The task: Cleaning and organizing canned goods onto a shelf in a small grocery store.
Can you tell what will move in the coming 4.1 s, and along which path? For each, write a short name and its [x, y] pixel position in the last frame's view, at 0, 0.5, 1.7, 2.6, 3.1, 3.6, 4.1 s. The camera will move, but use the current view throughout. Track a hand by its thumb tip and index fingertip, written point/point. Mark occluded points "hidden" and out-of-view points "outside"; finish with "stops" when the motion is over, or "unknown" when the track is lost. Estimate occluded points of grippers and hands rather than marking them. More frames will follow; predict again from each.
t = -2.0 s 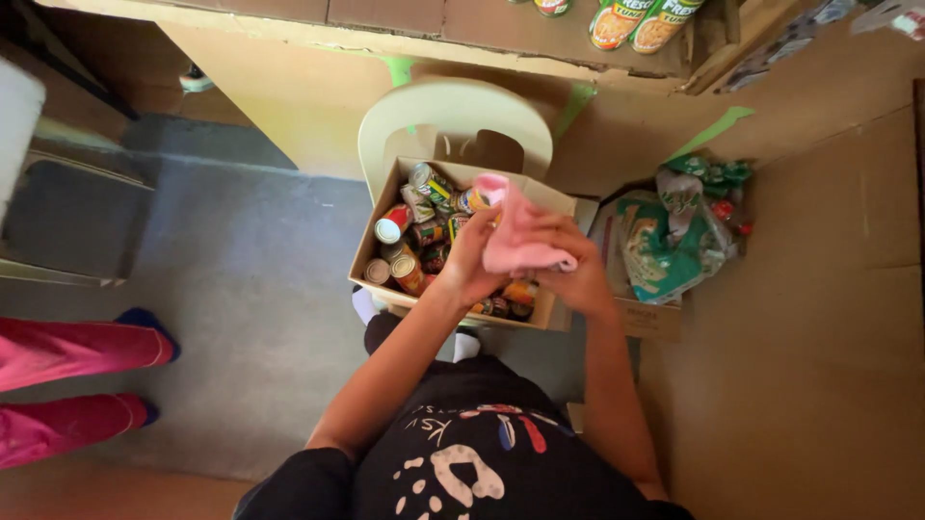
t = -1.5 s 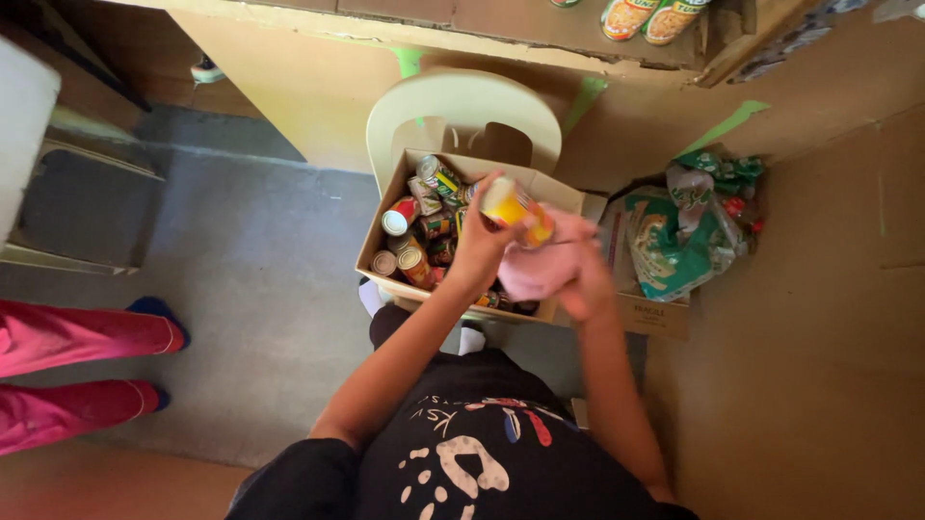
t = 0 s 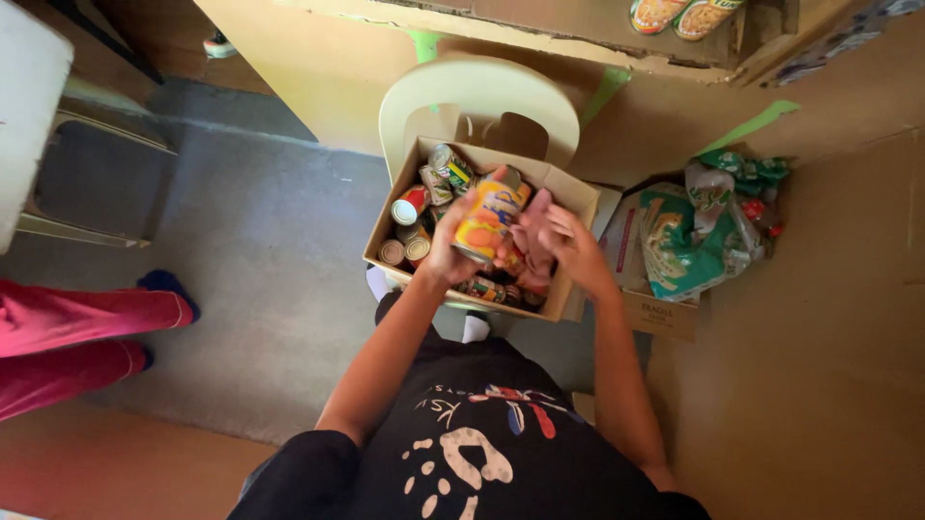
pink cloth: [536, 238] [534, 249] [532, 224] [549, 213] [549, 213] [529, 220] [526, 205]
yellow-orange can: [490, 218] [501, 117] hidden hidden hidden hidden hidden
yellow-orange can: [497, 185] [497, 185] [497, 185] [495, 166] [504, 166] [479, 168] [479, 184]
left hand: [473, 193]/[503, 171] [477, 84]/[516, 98] [489, 265]/[513, 235] [485, 199]/[493, 199] [484, 199]/[503, 201] [449, 163]/[489, 179] [457, 172]/[497, 188]
right hand: [539, 241]/[551, 205] [512, 124]/[525, 69] [526, 246]/[524, 229] [495, 179]/[522, 168] [522, 213]/[525, 211] [527, 252]/[532, 234] [522, 242]/[513, 212]

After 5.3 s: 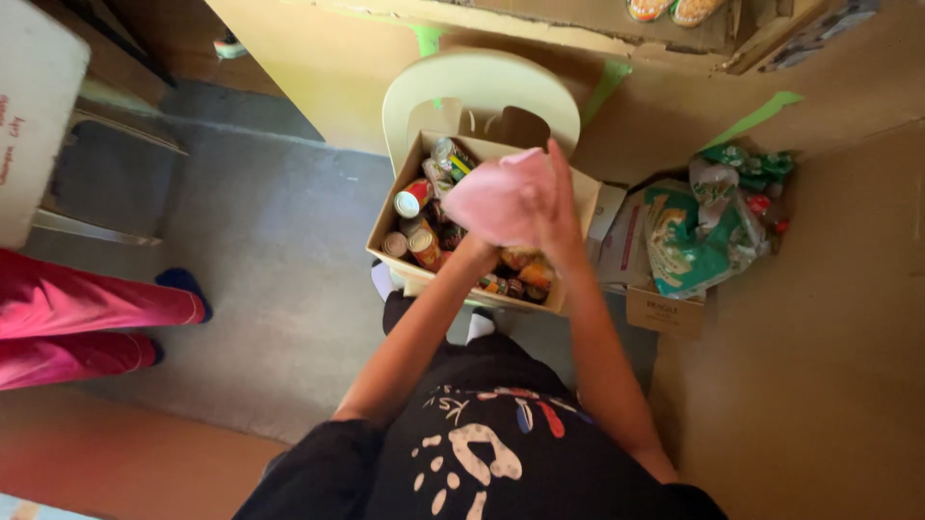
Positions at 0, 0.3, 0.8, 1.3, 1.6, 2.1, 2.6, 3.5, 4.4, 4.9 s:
pink cloth: [500, 199] [494, 197] [544, 180] [542, 203] [589, 214] [564, 200] [599, 193] [558, 215] [586, 228] [529, 223]
yellow-orange can: hidden hidden [514, 225] [511, 228] [517, 192] [524, 213] [526, 202] [515, 210] [527, 205] [529, 214]
left hand: [511, 190]/[538, 189] [506, 187]/[515, 180] [498, 177]/[528, 175] [492, 175]/[531, 169] [506, 184]/[498, 157] [511, 174]/[544, 161] [520, 185]/[532, 174] [509, 192]/[523, 172] [551, 230]/[522, 156] [540, 233]/[528, 178]
right hand: [532, 186]/[537, 158] [472, 246]/[481, 191] [563, 185]/[554, 177] [510, 259]/[524, 198] [558, 222]/[584, 198] [527, 247]/[543, 204] [559, 232]/[574, 186] [534, 234]/[558, 194] [582, 214]/[587, 200] [542, 227]/[544, 207]

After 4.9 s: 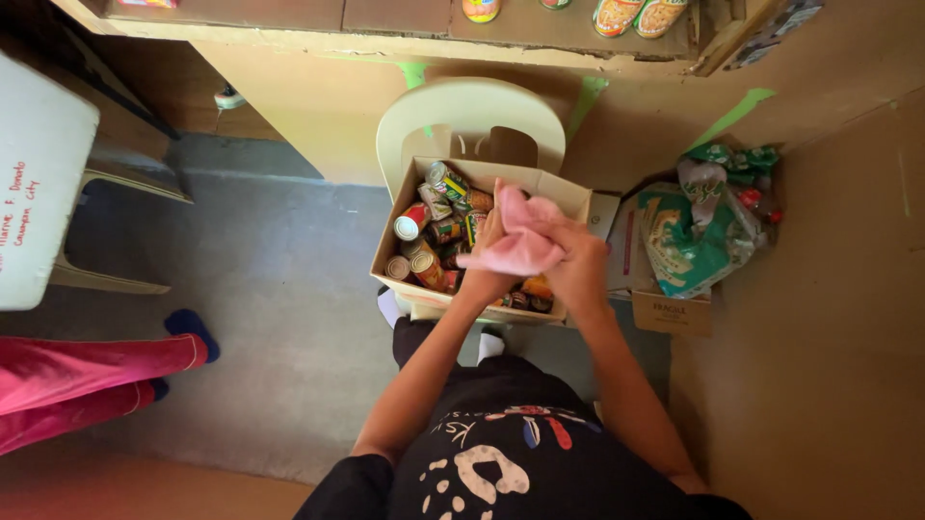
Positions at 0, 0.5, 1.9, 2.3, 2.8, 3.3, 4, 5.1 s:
pink cloth: [517, 235] [562, 206] [569, 221] [568, 206] [557, 220] [533, 214] [535, 210] [539, 227]
yellow-orange can: [516, 227] [518, 235] [504, 225] [507, 234] [495, 208] [498, 227] [503, 227] [455, 225]
left hand: [531, 243]/[513, 191] [525, 256]/[487, 170] [502, 216]/[485, 190] [490, 214]/[514, 181] [470, 186]/[486, 166] [481, 187]/[523, 193] [486, 189]/[516, 191] [421, 198]/[452, 183]
right hand: [531, 239]/[531, 218] [602, 214]/[576, 194] [553, 211]/[577, 192] [561, 211]/[576, 162] [537, 230]/[543, 211] [491, 274]/[494, 207] [488, 269]/[495, 199] [520, 240]/[529, 231]

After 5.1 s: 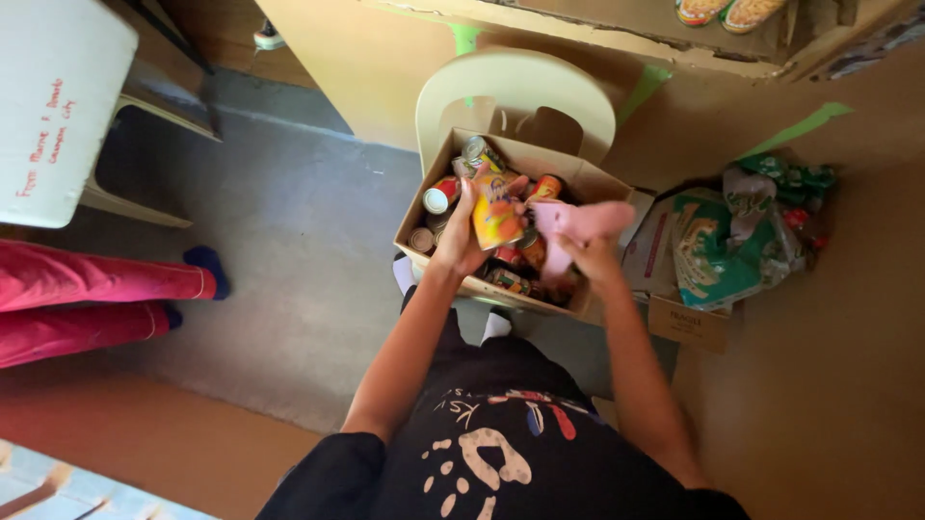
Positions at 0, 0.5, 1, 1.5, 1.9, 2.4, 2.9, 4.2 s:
pink cloth: [577, 227] [534, 217] stops
yellow-orange can: [497, 214] [515, 180] outside outside outside outside outside hidden
left hand: [468, 183]/[499, 171] [494, 106]/[546, 106] [555, 7]/outside outside outside outside outside [516, 281]/[506, 244]
right hand: [555, 237]/[565, 229] [517, 186]/[523, 114] outside outside outside outside outside [520, 271]/[514, 240]

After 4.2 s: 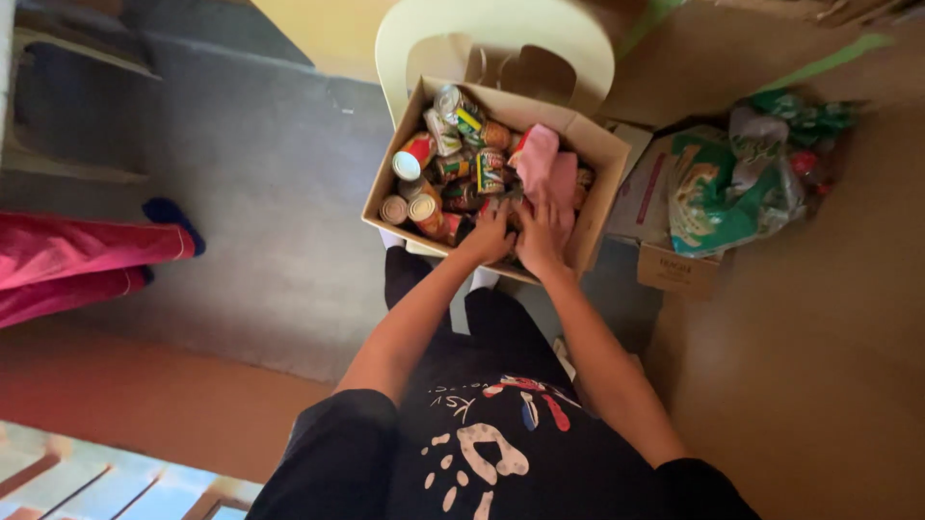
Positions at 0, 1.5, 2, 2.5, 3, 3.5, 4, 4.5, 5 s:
pink cloth: [545, 170] [545, 184] [515, 185] [512, 190] [488, 214] [503, 194] [499, 193] [611, 149] [532, 197]
green Young's Town sardine can: [490, 170] [510, 170] [496, 174] [515, 207] [499, 127] [476, 130] [504, 127] [509, 128] [508, 113]
left hand: [514, 238]/[503, 197] [514, 214]/[502, 151] [485, 137]/[515, 138] [518, 165]/[541, 159] [499, 148]/[513, 148] [481, 111]/[520, 114] [484, 107]/[524, 106] [484, 90]/[527, 96] [515, 108]/[510, 87]
right hand: [520, 234]/[514, 199] [567, 193]/[555, 188] [600, 220]/[540, 196] [547, 156]/[544, 124] [498, 200]/[511, 141] [528, 165]/[522, 144] [499, 175]/[535, 106] [549, 163]/[560, 133] [523, 167]/[534, 127]

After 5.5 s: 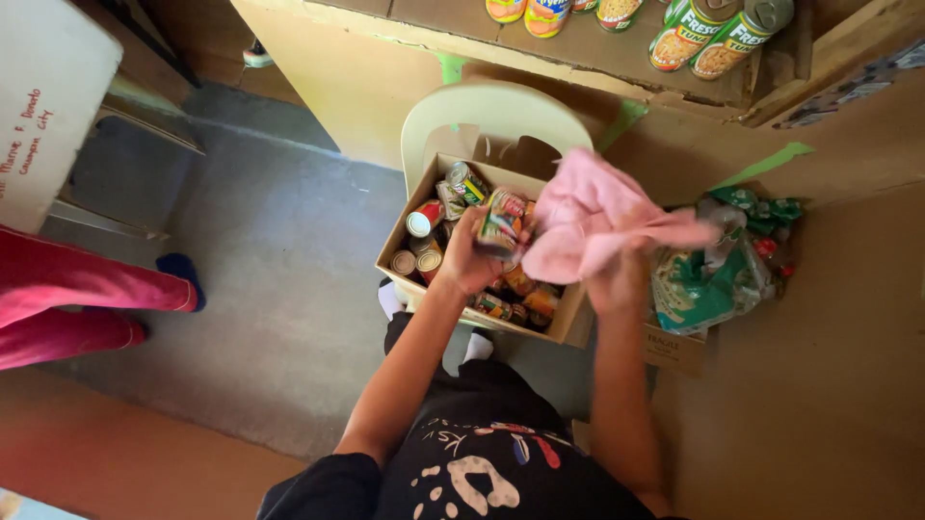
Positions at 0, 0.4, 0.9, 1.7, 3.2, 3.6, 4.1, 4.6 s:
pink cloth: [600, 220] [522, 246] [559, 242] [537, 210] [551, 270] [581, 246] [532, 216] [577, 226]
green Young's Town sardine can: [502, 224] [518, 204] [515, 205] [553, 225] [530, 218] [517, 217] [510, 214] [497, 204]
left hand: [486, 202]/[518, 204] [500, 180]/[543, 186] [486, 181]/[504, 170] [550, 217]/[551, 199] [557, 241]/[530, 188] [534, 217]/[511, 190] [536, 214]/[521, 178] [529, 215]/[487, 172]
right hand: [621, 245]/[627, 195] [473, 251]/[540, 164] [573, 225]/[563, 197] [588, 193]/[556, 194] [553, 228]/[532, 203] [530, 230]/[544, 171] [541, 212]/[542, 188] [645, 204]/[614, 169]

